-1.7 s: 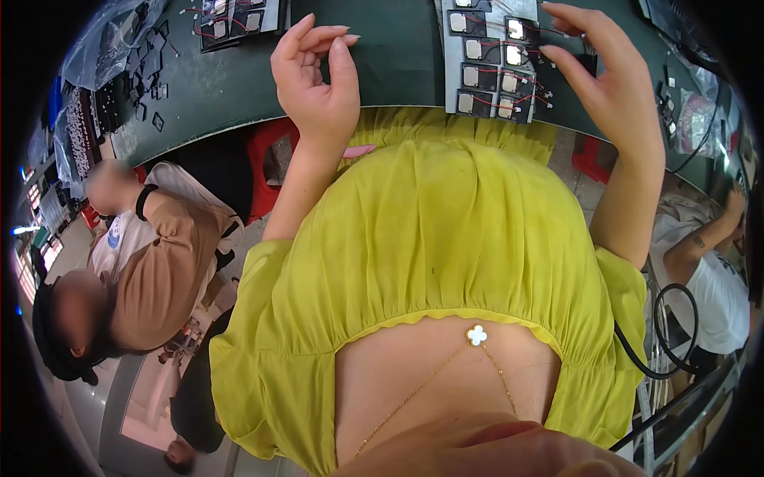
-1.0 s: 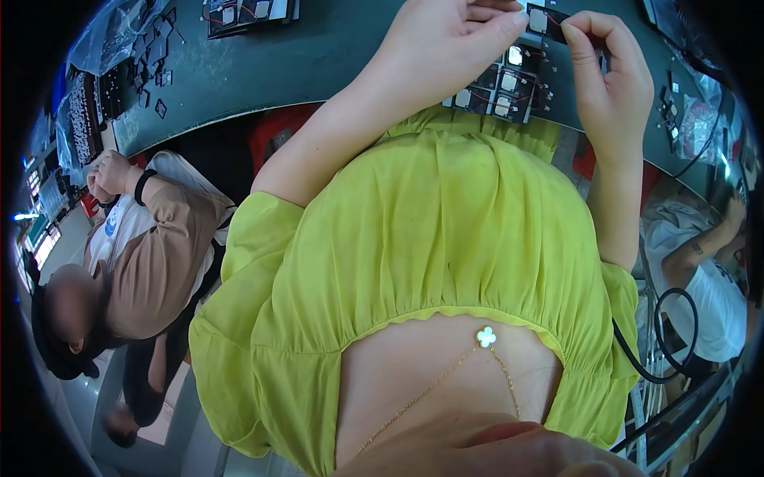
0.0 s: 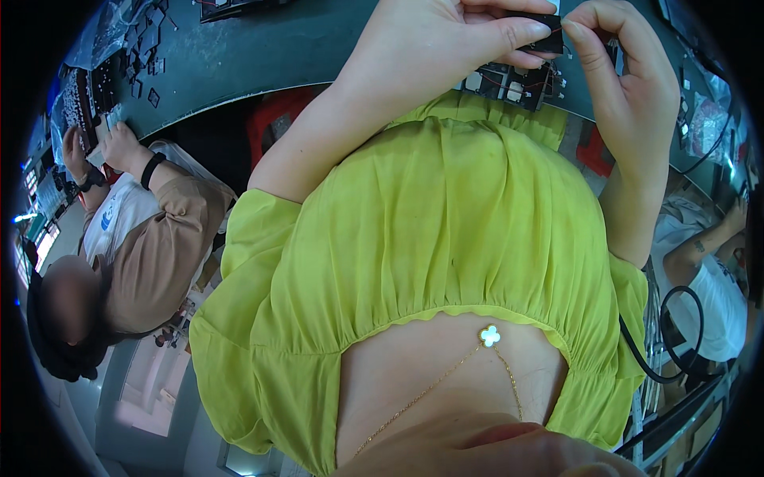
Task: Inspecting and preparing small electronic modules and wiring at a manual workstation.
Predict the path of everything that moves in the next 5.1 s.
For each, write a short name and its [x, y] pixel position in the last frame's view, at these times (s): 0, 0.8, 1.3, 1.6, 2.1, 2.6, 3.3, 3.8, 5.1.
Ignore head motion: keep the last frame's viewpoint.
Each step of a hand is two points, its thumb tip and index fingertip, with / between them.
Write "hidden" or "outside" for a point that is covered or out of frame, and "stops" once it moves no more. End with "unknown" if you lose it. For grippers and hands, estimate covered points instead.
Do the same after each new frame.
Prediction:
small black wired speaker module: [540, 33] [537, 36] [526, 27] [513, 23] [454, 2] outside outside outside outside
left hand: [542, 36]/[549, 18] [540, 35]/[543, 17] [534, 30]/[540, 19] [516, 18]/[520, 8] outside outside outside outside outside
right hand: [572, 37]/[578, 40] [571, 44]/[580, 49] [565, 47]/[570, 43] [574, 22]/[576, 16] unknown

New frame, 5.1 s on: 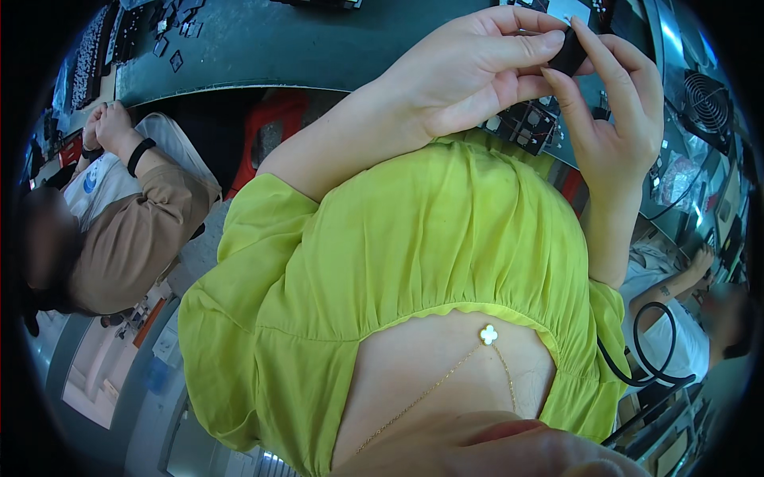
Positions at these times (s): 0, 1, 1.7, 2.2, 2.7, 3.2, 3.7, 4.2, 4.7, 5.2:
small black wired speaker module: [561, 50] [561, 72] [573, 99] [570, 85] [568, 61] [586, 67] [588, 82] [597, 106] [589, 81] [578, 71]
black rectangular cover pad: [571, 52] [567, 73] [578, 100] [575, 86] [570, 60] [584, 72] [585, 85] [597, 108] [586, 86] [575, 74]
left hand: [560, 40]/[573, 32] [548, 69]/[557, 49] [552, 100]/[553, 77] [566, 97]/[561, 74] [551, 79]/[548, 56] [567, 89]/[576, 58] [571, 94]/[579, 65] [571, 103]/[583, 73] [568, 90]/[582, 63] [563, 73]/[572, 56]
right hand: [565, 71]/[579, 33] [565, 77]/[578, 42] [578, 95]/[594, 65] [582, 98]/[599, 70] [571, 76]/[586, 48] [587, 81]/[613, 58] [611, 92]/[628, 78] [614, 97]/[619, 90] [612, 98]/[614, 87] [579, 78]/[584, 72]

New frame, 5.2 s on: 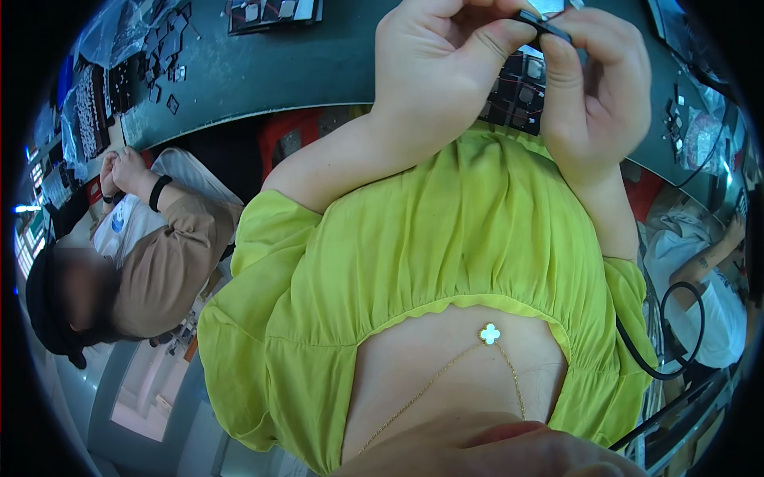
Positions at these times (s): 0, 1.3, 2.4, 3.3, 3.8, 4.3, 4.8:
small black wired speaker module: hidden hidden [543, 6] [533, 78] [521, 100] [532, 100] [531, 105]
left hand: [529, 35]/[533, 12] [455, 23]/[461, 10] [518, 20]/[526, 13] [526, 69]/[540, 55] [525, 100]/[541, 86] [537, 98]/[549, 88] [533, 103]/[544, 92]
right hand: [546, 36]/[548, 28] outside [567, 18]/[560, 6] [555, 61]/[557, 52] [554, 89]/[554, 86] [568, 90]/[563, 84] [561, 96]/[559, 97]

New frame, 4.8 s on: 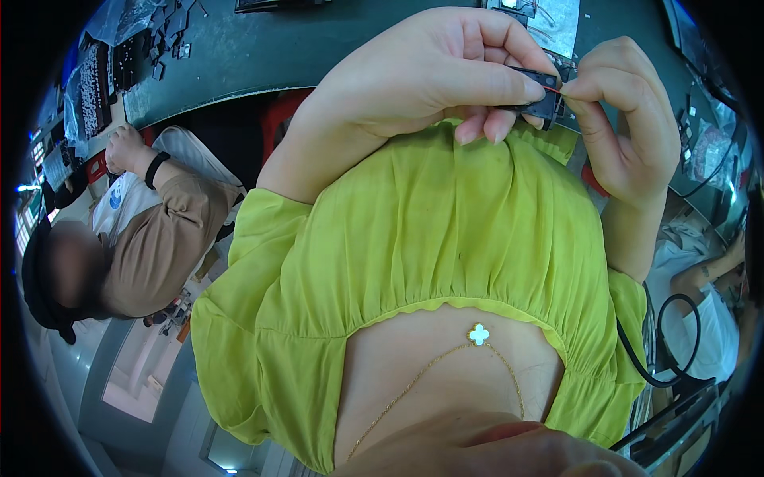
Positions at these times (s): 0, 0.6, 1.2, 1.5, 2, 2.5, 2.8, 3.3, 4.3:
small black wired speaker module: [536, 94] [542, 93] [456, 29] [408, 35] outside outside outside outside [508, 16]
black rectangular cover pad: hidden hidden hidden hidden hidden outside outside outside [511, 18]
left hand: [538, 91]/[551, 81] [549, 84]/[561, 79] [453, 26]/[457, 11] [413, 24]/[419, 3] outside outside outside outside [477, 19]/outside
right hand: [569, 88]/[566, 87] [579, 91]/[576, 90] outside outside outside [498, 10]/outside [530, 12]/outside [485, 22]/outside [517, 37]/outside

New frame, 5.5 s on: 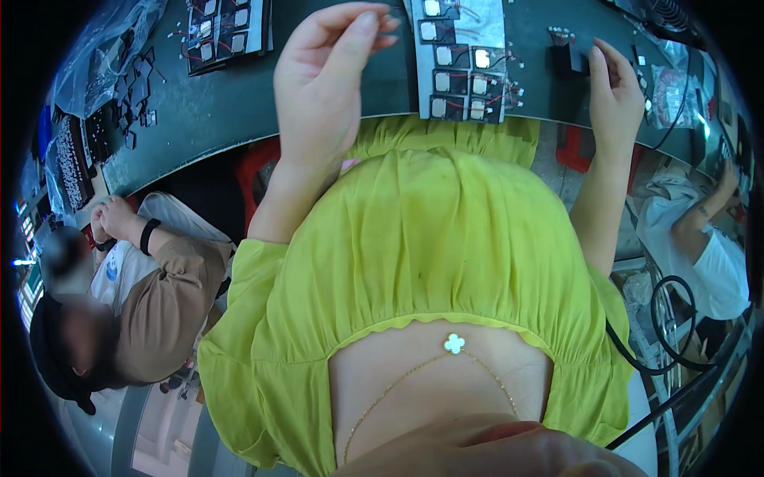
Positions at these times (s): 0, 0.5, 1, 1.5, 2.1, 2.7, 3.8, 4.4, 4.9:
small black wired speaker module: outside outside outside outside outside outside [462, 25] [476, 67] [451, 47]
stack of covered black modules: [567, 60] [554, 60] [551, 46] [552, 10] outside hidden hidden hidden hidden
left hand: [366, 18]/[376, 4] [269, 55]/[278, 40] [293, 53]/[300, 41] [305, 58]/[308, 47] [310, 54]/[312, 43] [326, 64]/[329, 53] [456, 32]/[467, 12] [467, 71]/[482, 43] [453, 50]/[463, 27]
right hand: [594, 53]/[595, 51] [564, 60]/[573, 65] [537, 59]/[564, 59] [549, 1]/outside [548, 1]/outside [545, 20]/outside [482, 22]/[482, 20] [503, 57]/[514, 53] [482, 43]/[492, 35]

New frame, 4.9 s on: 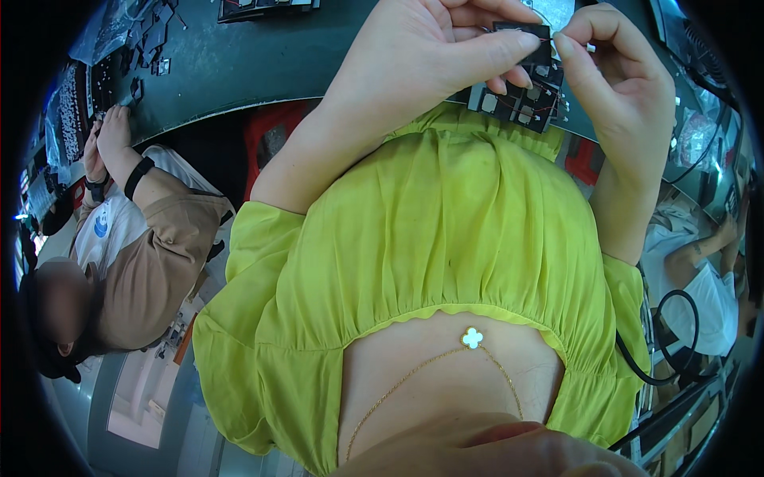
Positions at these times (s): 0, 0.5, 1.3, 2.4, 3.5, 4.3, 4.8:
small black wired speaker module: [524, 44] [449, 22] [436, 7] outside outside outside [514, 19]
black rectangular cover pad: hidden hidden hidden [493, 8] outside [492, 39] outside
left hand: [528, 48]/[538, 28] [441, 20]/[448, 3] [425, 6]/outside outside outside [472, 16]/outside [489, 18]/outside
right hand: [552, 49]/[564, 44] outside outside [521, 11]/outside [486, 25]/outside [479, 71]/[517, 47] [604, 36]/outside

